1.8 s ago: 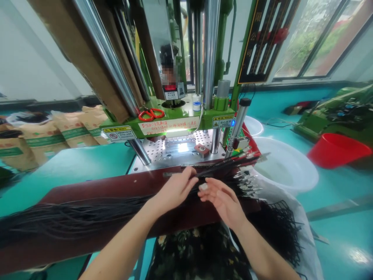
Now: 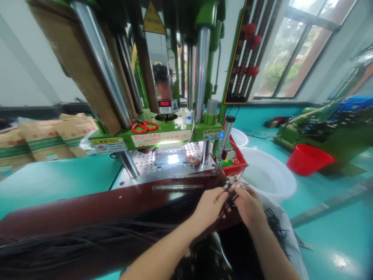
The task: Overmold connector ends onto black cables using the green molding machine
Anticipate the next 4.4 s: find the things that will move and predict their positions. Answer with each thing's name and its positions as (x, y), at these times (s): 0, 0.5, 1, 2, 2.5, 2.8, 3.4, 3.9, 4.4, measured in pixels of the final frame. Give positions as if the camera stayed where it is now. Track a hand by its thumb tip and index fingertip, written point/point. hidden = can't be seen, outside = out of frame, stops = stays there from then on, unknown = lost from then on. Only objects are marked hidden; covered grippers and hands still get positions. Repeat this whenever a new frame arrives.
small bunch of black cables: (224, 202) (225, 210) (210, 238) (171, 228) (185, 226) (182, 221) (183, 223) stops
metal connector fixture bar: (178, 187) (178, 187) (178, 187) (186, 190) (190, 190) (190, 191) (191, 191) (188, 192) (187, 196)
left hand: (229, 192)/(230, 202) (235, 212)/(232, 218) (218, 208)/(222, 222) (182, 210)/(181, 216) (198, 212)/(195, 219) (190, 206)/(188, 209) (193, 204)/(190, 212) (183, 199)/(185, 209) (189, 202)/(185, 215)
right hand: (235, 186)/(236, 190) (240, 182)/(235, 172) (200, 210)/(192, 203) (196, 208)/(195, 200) (200, 203)/(196, 197) (199, 204)/(197, 195) (200, 202)/(198, 194) (198, 204)/(195, 196) (197, 206)/(194, 197)

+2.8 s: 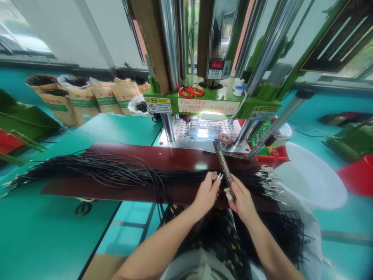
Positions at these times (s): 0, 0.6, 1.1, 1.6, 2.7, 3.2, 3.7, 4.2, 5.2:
small bunch of black cables: (212, 191) (214, 193) (210, 192) (212, 193) (206, 191) (207, 189) (205, 188) (204, 189) (200, 187)
metal connector fixture bar: (224, 167) (225, 169) (223, 168) (220, 171) (217, 173) (220, 172) (219, 173) (215, 174) (217, 176)
left hand: (222, 181)/(219, 183) (226, 180)/(221, 186) (217, 172)/(217, 181) (223, 177)/(216, 187) (213, 174)/(208, 180) (205, 165)/(202, 172) (210, 168)/(204, 175) (209, 170)/(202, 176) (204, 167)/(197, 178)
right hand: (232, 182)/(228, 174) (233, 181)/(229, 173) (230, 182)/(226, 173) (229, 183)/(224, 174) (224, 185)/(220, 176) (229, 183)/(224, 175) (227, 184)/(223, 176) (223, 186)/(220, 177) (225, 187)/(221, 178)

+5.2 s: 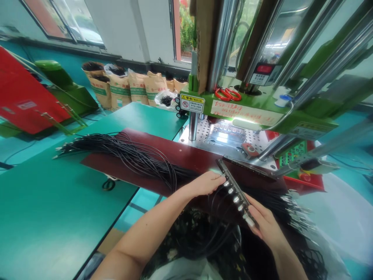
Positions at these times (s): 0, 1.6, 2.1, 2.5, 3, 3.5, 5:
small bunch of black cables: (219, 198) hidden (230, 150) (229, 151) (228, 154) (227, 152) (224, 151)

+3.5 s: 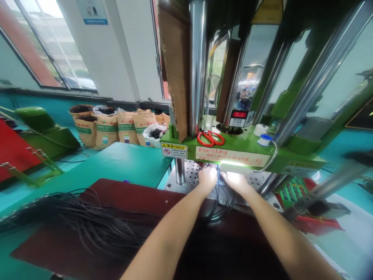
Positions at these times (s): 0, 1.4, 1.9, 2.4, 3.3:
left hand: (213, 171)/(213, 170) (213, 171)/(214, 168) (212, 172)/(214, 168) (213, 168)/(212, 169) (224, 176)/(221, 168)

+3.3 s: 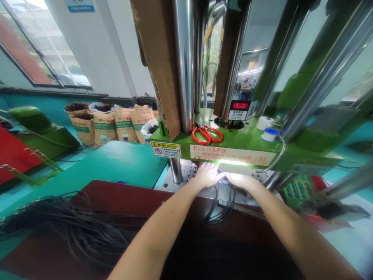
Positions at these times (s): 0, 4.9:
small bunch of black cables: (224, 194) (219, 206)
left hand: (224, 174)/(221, 165) outside/(137, 271)
right hand: (224, 169)/(222, 167) outside

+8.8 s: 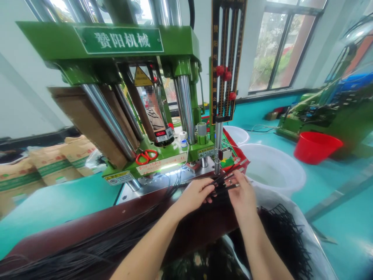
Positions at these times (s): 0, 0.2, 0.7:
right hand: (235, 171)/(238, 176) (239, 167)/(241, 171) (230, 182)/(232, 181)

